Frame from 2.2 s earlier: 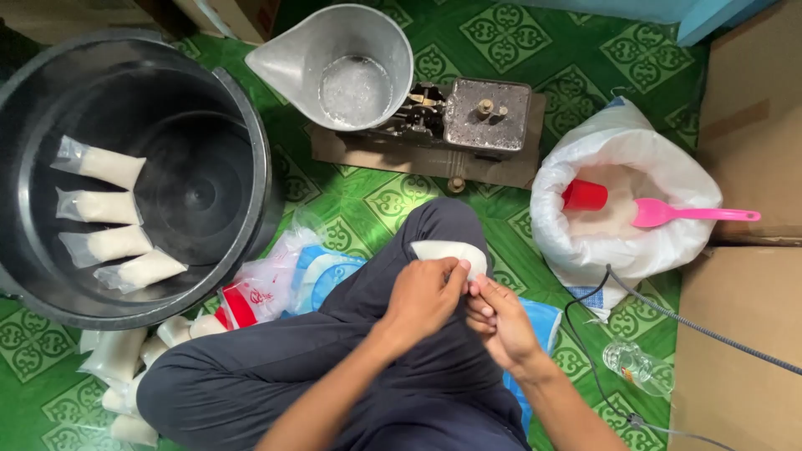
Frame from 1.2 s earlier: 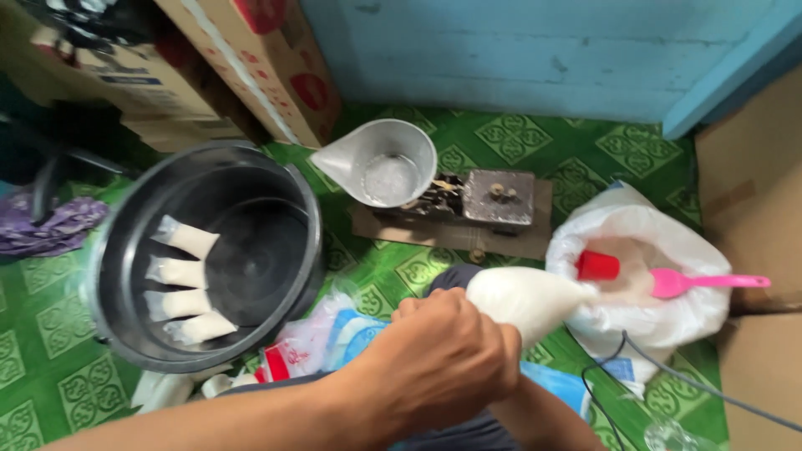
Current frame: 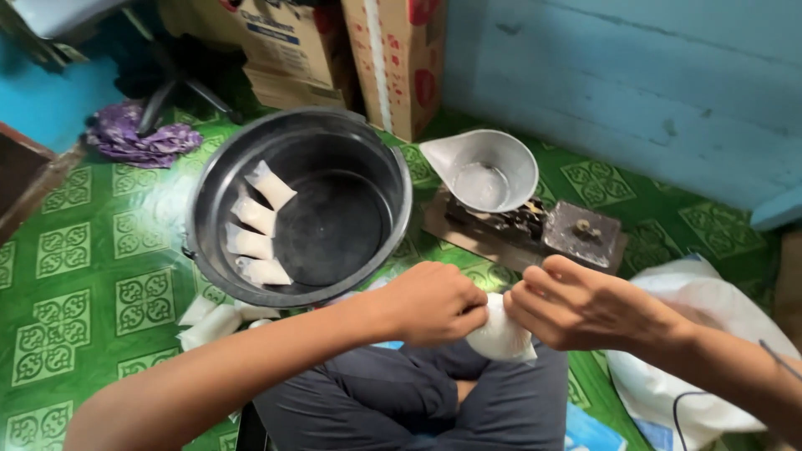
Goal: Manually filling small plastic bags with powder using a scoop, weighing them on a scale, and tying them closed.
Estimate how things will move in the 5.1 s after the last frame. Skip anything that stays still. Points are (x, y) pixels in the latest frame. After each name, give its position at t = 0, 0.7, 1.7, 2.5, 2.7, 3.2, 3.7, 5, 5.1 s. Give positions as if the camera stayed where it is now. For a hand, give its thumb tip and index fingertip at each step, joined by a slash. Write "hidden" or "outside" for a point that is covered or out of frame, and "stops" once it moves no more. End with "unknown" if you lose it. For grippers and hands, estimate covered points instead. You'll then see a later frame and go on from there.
small plastic bag of powder: (501, 332) (517, 380) (566, 331) (583, 294) (613, 326) (583, 365) (546, 314) (551, 334) (551, 333)
left hand: (490, 314)/(454, 317) (510, 356)/(494, 364) (560, 335)/(559, 352) (579, 328)/(553, 322) (576, 310)/(544, 316) (542, 317)/(512, 328) (535, 312)/(521, 328) (546, 338)/(553, 331) (545, 334)/(555, 329)
right hand: (521, 282)/(533, 298) (532, 350)/(534, 354) (585, 338)/(574, 356) (543, 328)/(542, 338) (546, 307)/(538, 317) (552, 312)/(535, 293) (566, 316)/(575, 330) (566, 348)/(555, 340) (568, 350)/(557, 337)

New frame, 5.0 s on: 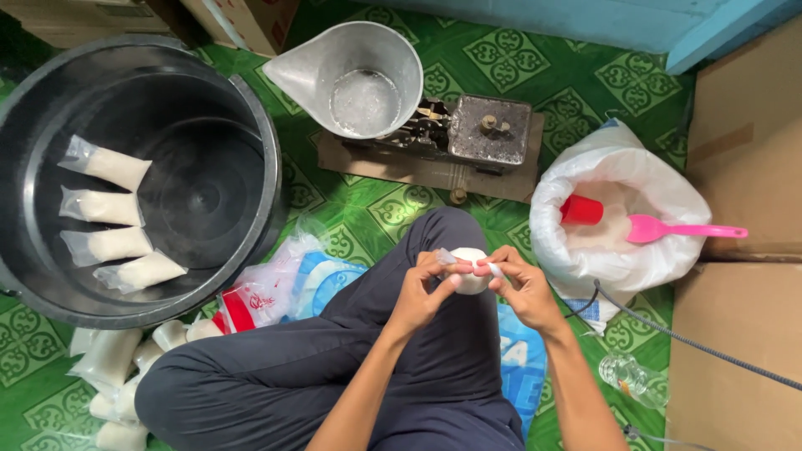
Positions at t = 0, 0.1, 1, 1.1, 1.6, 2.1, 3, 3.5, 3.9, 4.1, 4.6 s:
left hand: (462, 281)/(469, 269) (462, 275)/(471, 267) (488, 265)/(488, 260) (486, 268)/(481, 262) (482, 271)/(473, 265) (477, 268)/(462, 253) (477, 280)/(465, 275) (478, 285)/(478, 245) (480, 268)/(476, 266) (479, 262)/(474, 266) (457, 255)/(457, 265)
right hand: (486, 284)/(475, 275) (489, 283)/(476, 273) (486, 260)/(490, 250) (486, 262)/(489, 256) (480, 268)/(481, 260) (487, 263)/(484, 270) (486, 271)/(488, 283) (482, 267)/(490, 279) (484, 264)/(488, 278) (486, 261)/(485, 273) (494, 277)/(496, 285)

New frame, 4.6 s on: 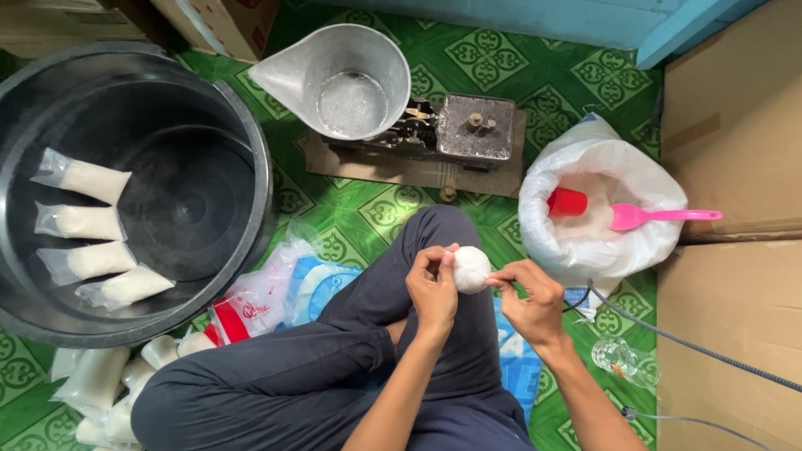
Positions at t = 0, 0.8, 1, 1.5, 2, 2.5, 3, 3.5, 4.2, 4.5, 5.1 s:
left hand: (452, 252)/(452, 262) (479, 268)/(479, 242) (478, 272)/(479, 254) (462, 262)/(472, 264) (452, 258)/(463, 265) (465, 265)/(472, 267) (485, 269)/(463, 256) (474, 266)/(470, 251) (480, 278)/(476, 242) (477, 274)/(470, 244) (482, 275)/(465, 267)
right hand: (490, 273)/(492, 280) (485, 269)/(489, 272) (479, 280)/(482, 274) (474, 281)/(483, 284) (479, 277)/(491, 286) (486, 254)/(495, 269) (481, 268)/(489, 279) (486, 262)/(491, 256) (490, 262)/(483, 265) (487, 270)/(484, 279) (485, 270)/(492, 283)

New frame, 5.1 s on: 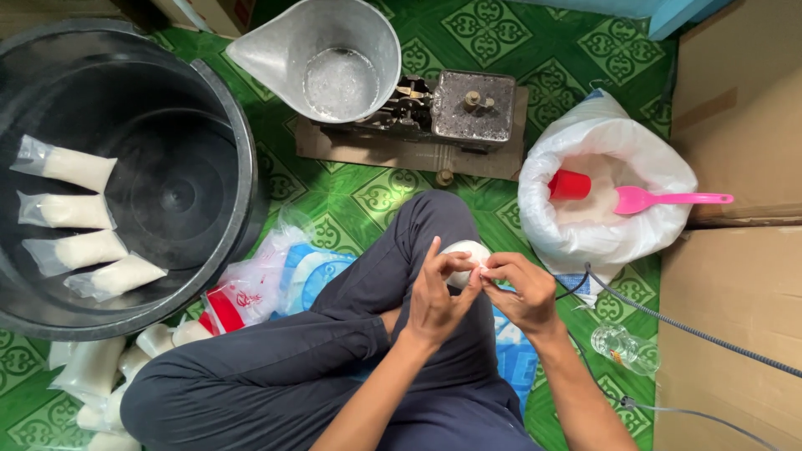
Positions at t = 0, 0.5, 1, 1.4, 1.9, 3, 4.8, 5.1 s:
small plastic bag of powder: (466, 263) (472, 262) (469, 265) (465, 260) (458, 262) (419, 270) (94, 396) (106, 392)
left hand: (476, 269)/(457, 261) (473, 267)/(482, 250) (471, 261)/(465, 260) (457, 238)/(452, 247) (462, 260)/(453, 233) (427, 299)/(405, 254) (119, 403)/(79, 399) (131, 387)/(96, 392)
right hand: (479, 263)/(486, 277) (474, 269)/(482, 274) (478, 259)/(482, 266) (476, 267)/(482, 275) (468, 275)/(473, 265) (479, 265)/(477, 241) unknown

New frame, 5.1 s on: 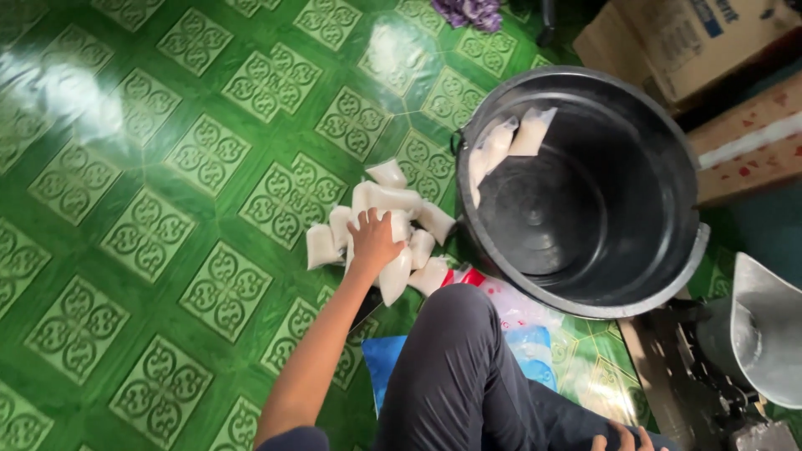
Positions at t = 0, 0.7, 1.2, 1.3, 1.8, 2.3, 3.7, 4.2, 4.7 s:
large black plastic tub: (579, 193) (574, 196) (586, 186) (586, 188) (585, 186) (591, 189) (594, 201) (590, 201) (602, 196)
left hand: (402, 245)/(388, 216) (495, 231)/(457, 215) (507, 222)/(476, 216) (500, 230)/(475, 230) (502, 247)/(495, 256) (486, 220)/(466, 216) (495, 253)/(453, 246) (463, 218)/(443, 215) (526, 277)/(496, 261)
right hand: (598, 433)/(612, 422) (595, 305)/(641, 327) (617, 297)/(672, 306) (623, 298)/(675, 305) (641, 291)/(692, 291) (572, 298)/(605, 326) (638, 317)/(655, 335) (578, 310)/(624, 331) (641, 300)/(688, 303)

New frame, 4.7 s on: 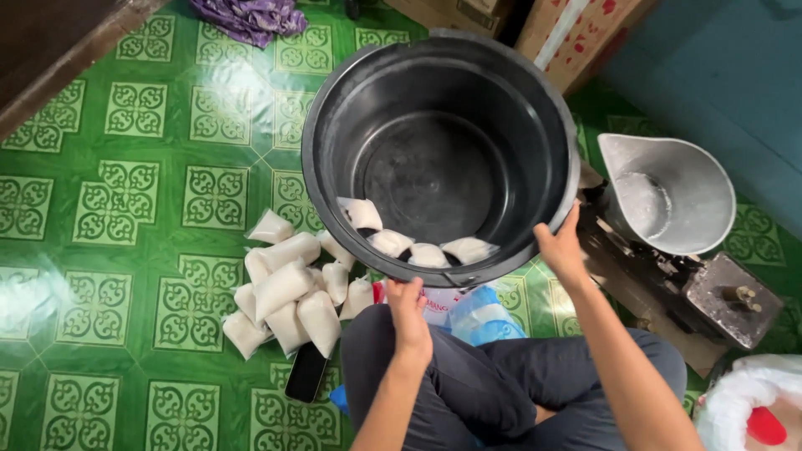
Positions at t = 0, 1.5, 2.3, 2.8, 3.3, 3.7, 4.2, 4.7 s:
large black plastic tub: (440, 159) (451, 154) (452, 151) (445, 159) (432, 165) (432, 178) stops
small plastic bag of powder: (361, 214) (361, 214) (378, 219) (389, 215) (634, 385) outside outside outside
left hand: (419, 273)/(395, 267) (378, 225)/(375, 199) (372, 221)/(379, 220) (382, 225)/(384, 214) (494, 259)/(489, 268) (695, 430)/(667, 436) outside outside
right hand: (535, 222)/(576, 198) (555, 214)/(585, 205) (554, 201)/(583, 192) (547, 211)/(577, 202) (564, 232)/(594, 203) (632, 434)/(608, 333) outside/(716, 437) outside

